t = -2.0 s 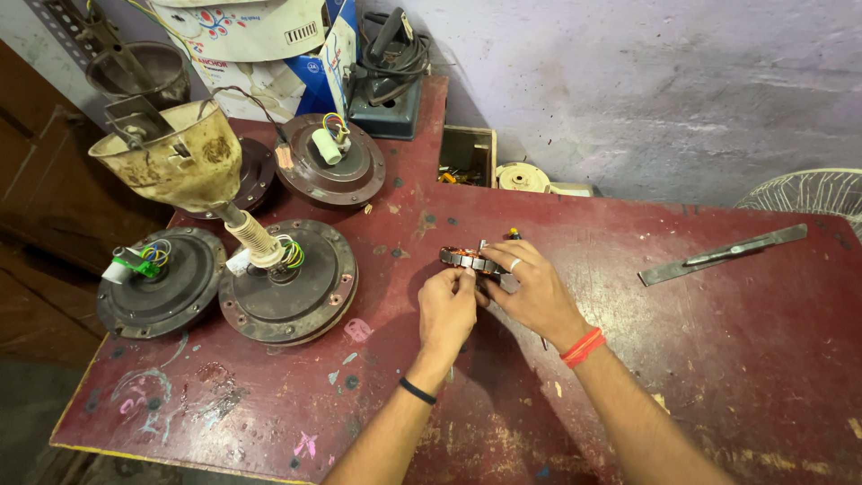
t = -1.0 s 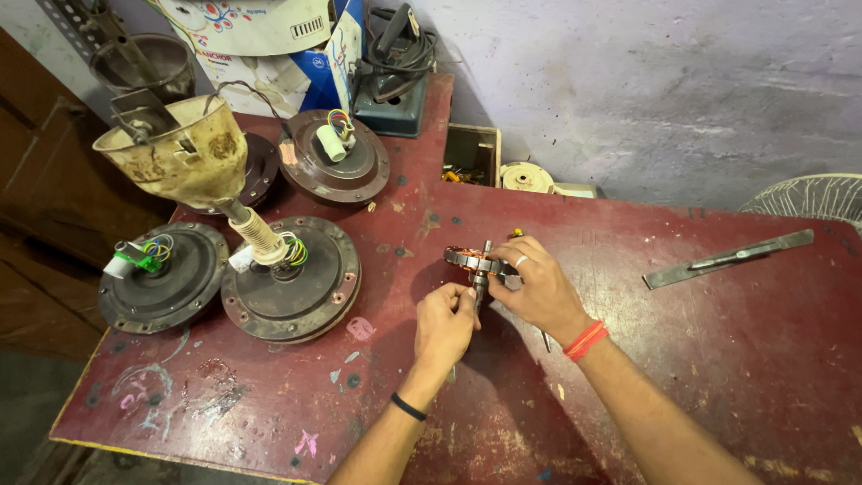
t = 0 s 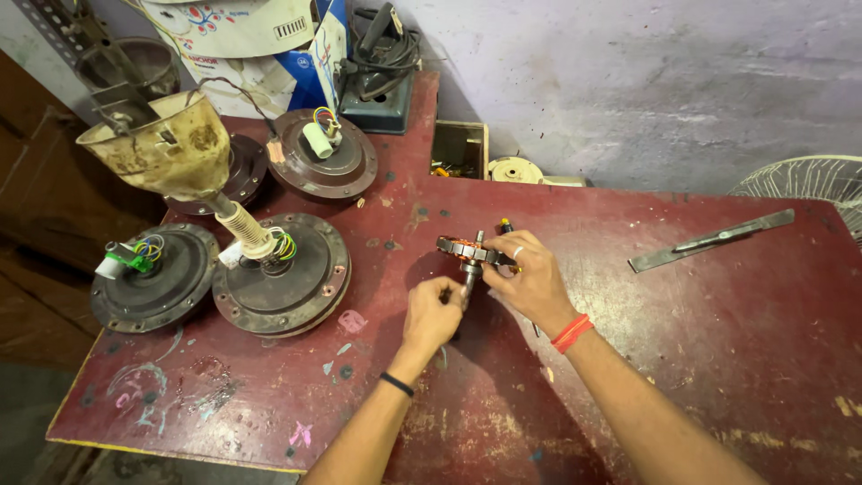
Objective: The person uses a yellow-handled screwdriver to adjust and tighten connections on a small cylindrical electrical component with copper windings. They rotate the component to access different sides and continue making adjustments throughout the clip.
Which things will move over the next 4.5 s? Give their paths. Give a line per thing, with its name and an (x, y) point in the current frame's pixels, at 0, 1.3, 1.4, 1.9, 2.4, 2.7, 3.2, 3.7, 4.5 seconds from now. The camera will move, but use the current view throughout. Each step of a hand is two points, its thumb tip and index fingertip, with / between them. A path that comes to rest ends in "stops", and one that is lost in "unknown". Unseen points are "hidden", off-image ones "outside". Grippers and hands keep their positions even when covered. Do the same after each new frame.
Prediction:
copper-wound fan stator with shaft: (475, 252) (477, 251) (473, 247) (477, 220) (484, 222) stops
yellow-handled screwdriver: (508, 230) (515, 259) (510, 267) (592, 220) (611, 172) (568, 159) (554, 154) (538, 142) (550, 143)
left hand: (461, 288)/(462, 298) (486, 276)/(432, 219) (484, 270)/(431, 214) (486, 239)/(450, 195) (489, 238)/(467, 203) (486, 236)/(469, 202) stops
right hand: (487, 267)/(488, 244) (524, 298)/(533, 294) (528, 288)/(533, 287) (592, 248)/(587, 253) (581, 196)/(573, 198) (526, 181)/(529, 184) (501, 191)/(511, 184) (495, 189)/(506, 183) (506, 180)/(510, 179)

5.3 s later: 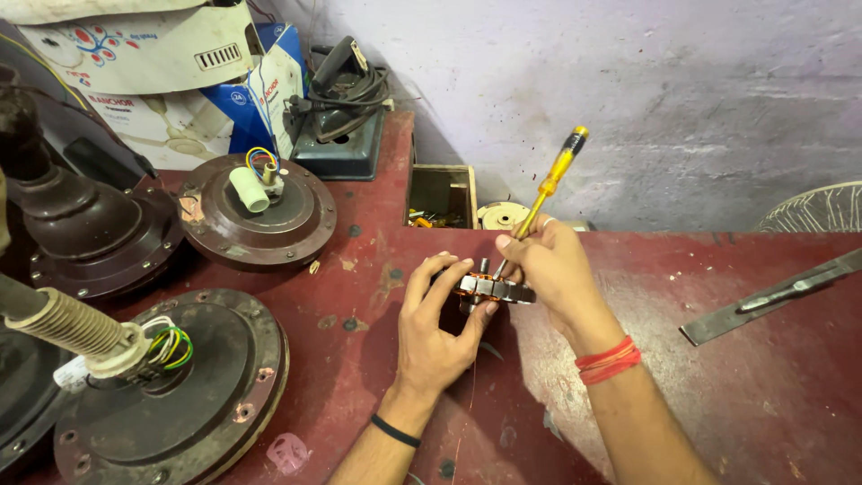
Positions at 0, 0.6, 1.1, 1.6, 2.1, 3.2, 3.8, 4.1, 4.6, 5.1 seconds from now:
yellow-handled screwdriver: (544, 194) (540, 192) (526, 195) (600, 164) (528, 280) (512, 295) stops
left hand: (491, 305)/(467, 262) (489, 301)/(467, 262) (492, 302)/(467, 261) (489, 300)/(465, 264) (475, 298)/(469, 267) (487, 304)/(465, 271) (479, 302)/(465, 269) (485, 306)/(465, 270) (489, 305)/(464, 270) (470, 312)/(458, 280)
right hand: (501, 236)/(507, 233) (500, 238)/(506, 238) (491, 236)/(497, 239) (544, 222)/(549, 217) (546, 326)/(559, 324) (521, 343)/(506, 340) (526, 361)/(478, 350) (522, 324)/(509, 308) (527, 275)/(510, 263) (488, 267)/(480, 252)

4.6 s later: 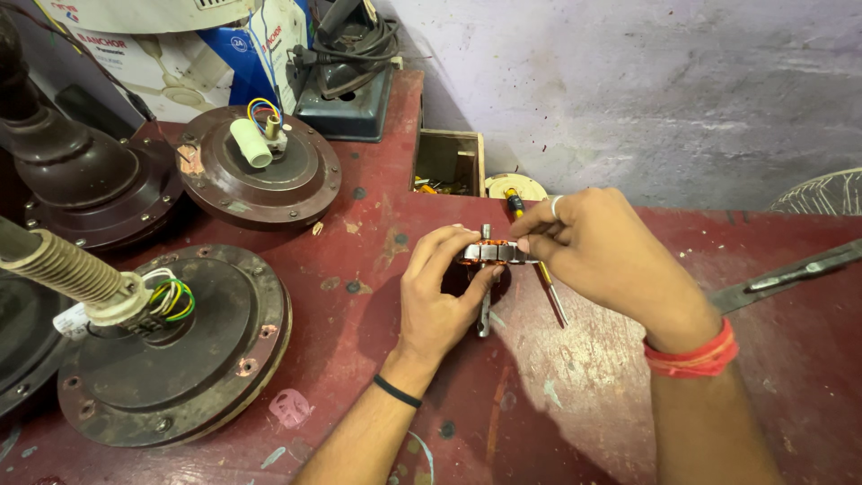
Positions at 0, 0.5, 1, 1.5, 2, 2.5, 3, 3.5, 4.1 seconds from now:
left hand: (496, 270)/(472, 234) (478, 274)/(466, 242) (479, 274)/(477, 272) (481, 272)/(479, 271) (488, 276)/(479, 275) (483, 298)/(479, 287) (484, 305)/(478, 300) (458, 254)/(465, 232) (462, 281)/(474, 239)
right hand: (537, 240)/(519, 228) (498, 230)/(490, 214) (499, 232)/(490, 220) (507, 234)/(494, 225) (514, 263)/(494, 233) (505, 271)/(491, 233) (502, 276)/(498, 244) (476, 290)/(508, 299) (485, 284)/(496, 286)

